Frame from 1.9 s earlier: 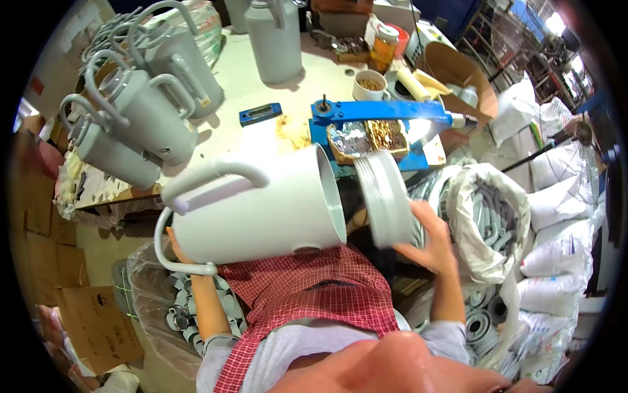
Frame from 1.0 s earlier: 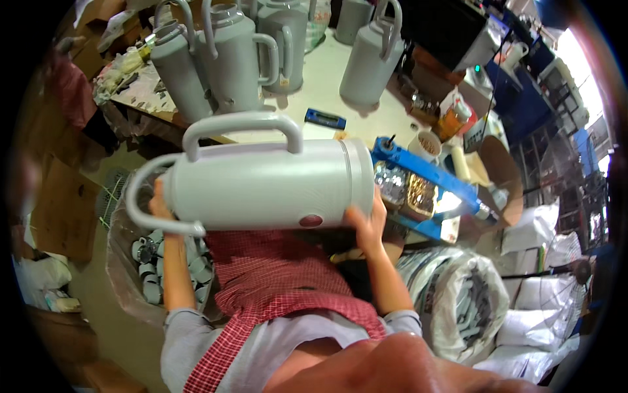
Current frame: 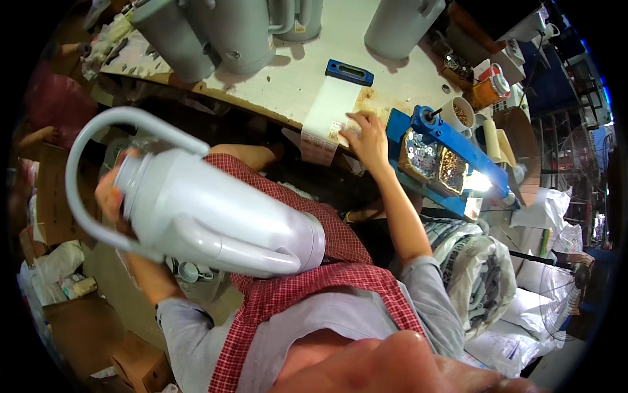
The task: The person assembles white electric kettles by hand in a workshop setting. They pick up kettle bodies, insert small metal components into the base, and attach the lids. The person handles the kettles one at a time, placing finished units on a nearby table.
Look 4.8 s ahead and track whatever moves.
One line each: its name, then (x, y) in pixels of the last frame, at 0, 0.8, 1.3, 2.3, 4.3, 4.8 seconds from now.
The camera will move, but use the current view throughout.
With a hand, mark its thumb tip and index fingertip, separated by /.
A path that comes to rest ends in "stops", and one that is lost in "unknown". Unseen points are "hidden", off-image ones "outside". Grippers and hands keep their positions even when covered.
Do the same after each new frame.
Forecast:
white kettle body with carry handle: (222, 214) (268, 199) (274, 201) (257, 167) (266, 17) (266, 17)
white kettle body with carry handle: (400, 26) (400, 26) (400, 26) (400, 26) (301, 208) (320, 198)
round threaded kettle base cap: (314, 242) (318, 266) (317, 272) (293, 254) hidden hidden
small barcode sticker: hidden (326, 167) (316, 254) (312, 229) hidden hidden
left hand: (121, 196)/(144, 169) (208, 119)/(223, 120) (224, 123)/(216, 138) (188, 53)/(199, 47) (242, 98)/(300, 107) (321, 104)/(335, 107)
right hand: (344, 130)/(352, 115) (337, 177)/(340, 173) (317, 244)/(314, 223) (306, 167)/(303, 158) (365, 148)/(366, 126) (444, 174)/(446, 171)

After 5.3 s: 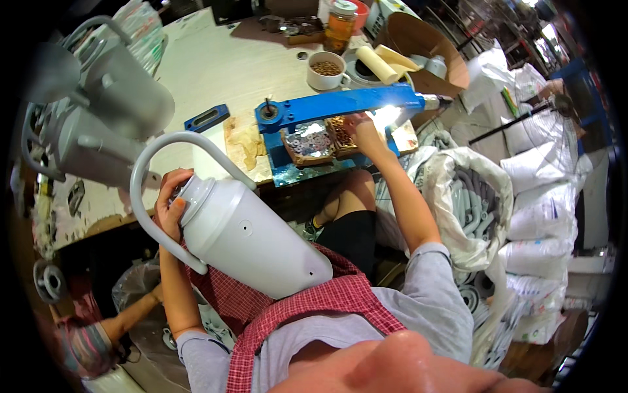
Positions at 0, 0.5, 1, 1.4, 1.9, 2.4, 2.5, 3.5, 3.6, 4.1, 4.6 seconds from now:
white kettle body with carry handle: (255, 239) (238, 244) (238, 242) (245, 245) (244, 246) (215, 220) (209, 219) (324, 120) (323, 119) (323, 124) (288, 127)
left hand: (180, 199)/(189, 181) (174, 224)/(168, 233) (177, 212)/(173, 233) (179, 212)/(177, 230) (173, 217)/(166, 236) (126, 250)/(138, 240) (125, 254)/(137, 242) (222, 137)/(237, 152) (223, 135)/(237, 151) (222, 139)/(234, 157) (190, 137)/(206, 131)
right hand: (353, 130)/(352, 125) (332, 129)/(331, 125) (267, 103)/(275, 101) (301, 111)/(300, 98) (356, 130)/(355, 126) (286, 94)/(281, 89) (282, 96)/(277, 93) (406, 139)/(403, 133) (406, 138)/(403, 132) (403, 139)/(402, 132) (467, 193)/(472, 189)

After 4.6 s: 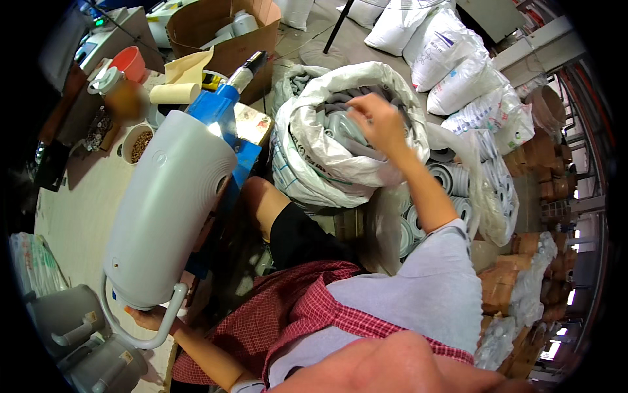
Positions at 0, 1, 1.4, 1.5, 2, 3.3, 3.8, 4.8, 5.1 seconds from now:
white kettle body with carry handle: (169, 211) (172, 190) (145, 240) (145, 243) (149, 235) (145, 244) (143, 243) (177, 337) (194, 328)
grey kettle side handle: hidden (157, 154) (105, 216) (117, 212) (103, 242) (118, 242) (119, 239) (129, 349) (160, 332)
left hand: (125, 308)/(127, 289) (156, 273)/(153, 263) (155, 283)/(147, 270) (154, 284)/(145, 271) (155, 278)/(148, 269) (157, 275)/(143, 269) (156, 276)/(146, 269) outside outside
right hand: (352, 120)/(353, 112) (165, 157)/(129, 154) (179, 237)/(160, 253) (161, 213)/(134, 213) (114, 242)/(95, 252) (135, 244)/(117, 252) (134, 242)/(117, 251) (207, 184)/(203, 177) (207, 176)/(207, 170)

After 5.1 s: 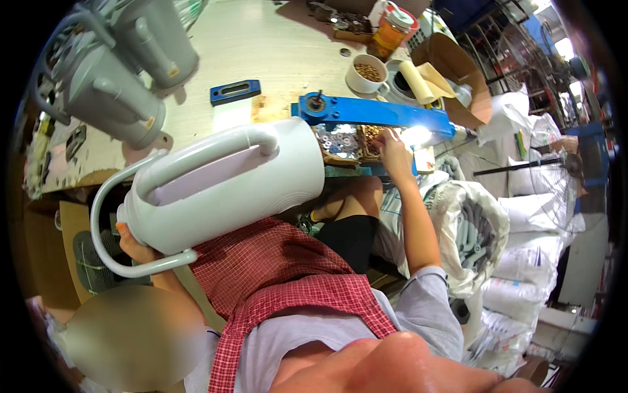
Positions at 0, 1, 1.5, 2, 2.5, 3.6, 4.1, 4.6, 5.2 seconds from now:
white kettle body with carry handle: (226, 187) (217, 177) (243, 239) (222, 234) (199, 214) (210, 195) (218, 188) (227, 185) (234, 214)
grey kettle side handle: (201, 152) (157, 132) (299, 214) (237, 201) (159, 169) (149, 143) (181, 139) (186, 139) (234, 191)
left hand: (117, 225)/(133, 208) (123, 231)/(136, 211) (184, 242)/(185, 256) (119, 261)/(139, 256) (107, 258)/(120, 240) (111, 247)/(123, 226) (118, 236)/(131, 219) (121, 233)/(135, 213) (122, 249)/(145, 210)
right hand: (376, 141)/(380, 139) (344, 144)/(342, 137) (302, 211)/(291, 207) (347, 209)/(339, 204) (326, 99)/(324, 93) (344, 143)/(342, 137) (357, 135)/(354, 130) (339, 98)/(333, 87) (286, 191)/(278, 158)

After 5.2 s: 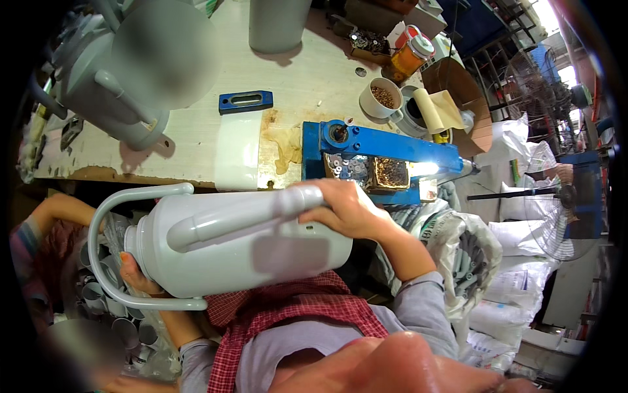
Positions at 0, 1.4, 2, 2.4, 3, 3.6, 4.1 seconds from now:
white kettle body with carry handle: (243, 241) (288, 157) (287, 157) (285, 156) (256, 130) (186, 180) (280, 240)
grey kettle side handle: (245, 216) (280, 98) (284, 94) (280, 94) (250, 51) (128, 119) (244, 171)
left hand: (118, 265)/(144, 225) (156, 161)/(178, 158) (159, 158)/(181, 155) (158, 154)/(177, 149) (231, 166)/(240, 163) (196, 206)/(203, 199) (183, 233)/(193, 222)
right hand: (300, 221)/(293, 184) (355, 110)/(350, 82) (356, 124)/(353, 98) (350, 126)/(354, 99) (380, 182)/(401, 162) (389, 320)/(401, 317) (385, 300)/(425, 269)

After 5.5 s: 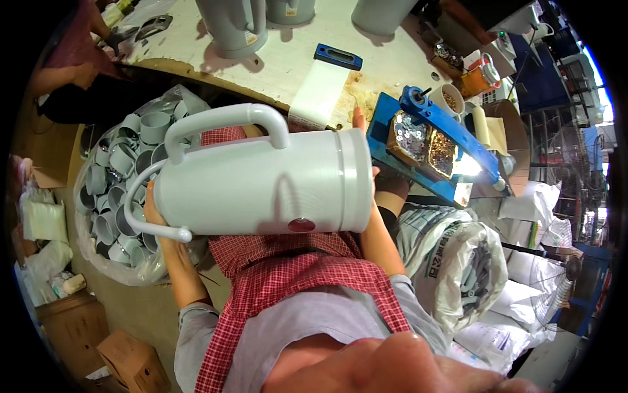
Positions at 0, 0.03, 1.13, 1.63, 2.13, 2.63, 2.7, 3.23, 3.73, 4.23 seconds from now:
white kettle body with carry handle: (234, 22) (234, 22) (234, 22) (234, 22) (234, 22) (234, 22) (234, 22) (234, 22) outside (177, 8)
white kettle body with carry handle: (257, 185) (256, 184) (196, 199) (224, 195) (232, 193) (234, 192) (235, 192) (232, 166) outside outside
round threaded kettle base cap: (357, 180) (354, 179) (297, 226) (305, 245) (303, 250) (304, 250) (305, 250) (271, 254) (282, 56) (242, 26)
grey kettle side handle: (224, 116) (223, 117) (182, 236) (227, 188) (237, 165) (243, 161) (245, 160) (297, 145) (328, 17) outside
small barcode sticker: hidden hidden hidden (318, 159) (287, 240) (285, 238) (285, 239) (292, 230) (261, 89) (251, 20)
left hand: (150, 182)/(164, 177) (148, 184)/(163, 178) (86, 166)/(114, 135) (132, 136)/(156, 126) (142, 129)/(164, 122) (145, 128)/(165, 125) (146, 126)/(167, 125) (183, 50)/(186, 61) outside (118, 32)/(145, 10)
right hand: (360, 157)/(358, 116) (365, 154)/(360, 115) (327, 130)/(331, 119) (330, 166)/(331, 162) (285, 227)/(278, 211) (284, 227)/(279, 208) (285, 227)/(279, 208) (294, 176)/(280, 132) (307, 22)/(315, 28) outside

